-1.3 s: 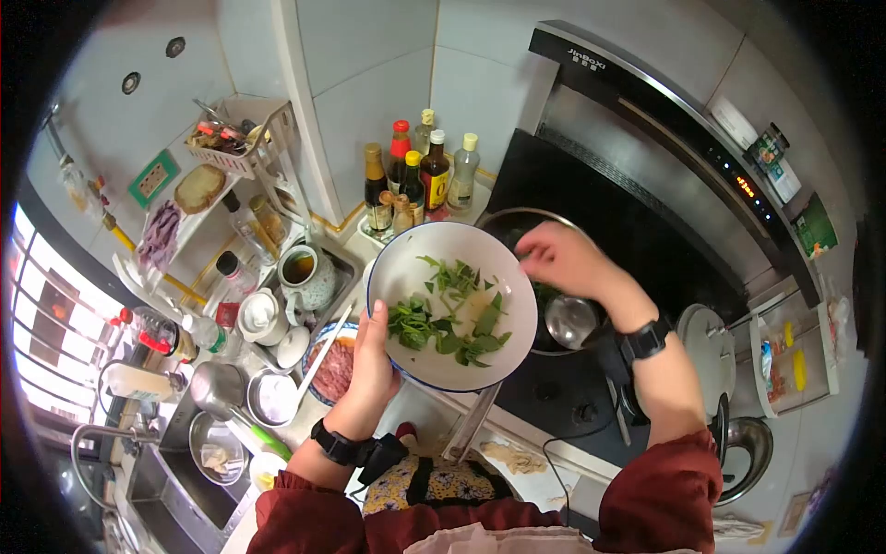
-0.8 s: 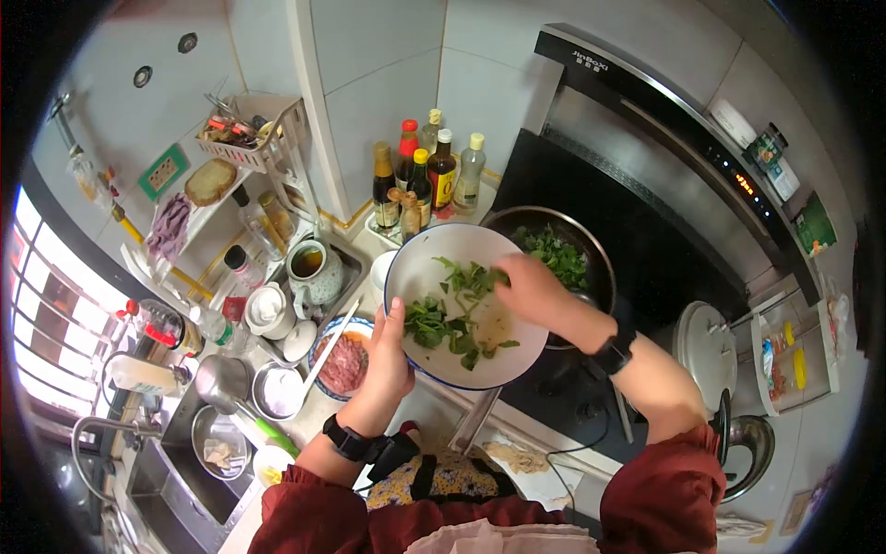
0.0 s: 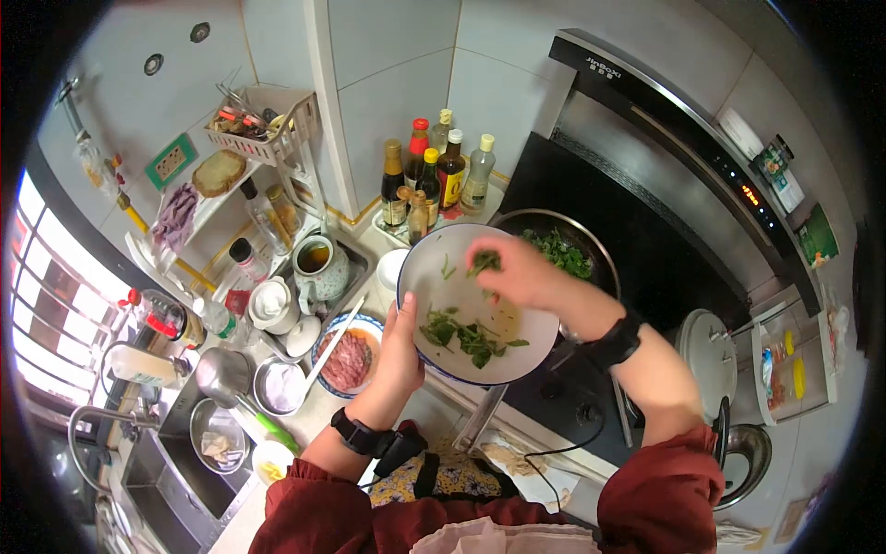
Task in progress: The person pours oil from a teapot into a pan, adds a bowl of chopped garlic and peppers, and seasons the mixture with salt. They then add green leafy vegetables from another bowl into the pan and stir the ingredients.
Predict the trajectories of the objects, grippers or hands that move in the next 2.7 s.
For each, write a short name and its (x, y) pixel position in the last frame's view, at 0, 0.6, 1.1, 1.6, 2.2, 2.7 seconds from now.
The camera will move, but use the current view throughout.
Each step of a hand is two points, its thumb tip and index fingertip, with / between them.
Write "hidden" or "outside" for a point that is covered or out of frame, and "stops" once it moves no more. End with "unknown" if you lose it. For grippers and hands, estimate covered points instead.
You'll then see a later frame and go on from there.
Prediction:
white enamel bowl with blue rim: (478, 305) (458, 308) (468, 319) (467, 315) (448, 318) (451, 321)
bunch of green leaves: (465, 337) (465, 337) (446, 353) (460, 379) (557, 226) hidden
left hand: (406, 297)/(422, 291) (384, 303)/(405, 294) (396, 308)/(415, 301) (391, 304)/(416, 301) (377, 308)/(403, 301) (372, 311)/(398, 305)
right hand: (481, 283)/(472, 273) (531, 263)/(523, 231) (451, 351)/(419, 335) (476, 380)/(459, 376) (561, 234)/(555, 216) (508, 321)/(494, 313)

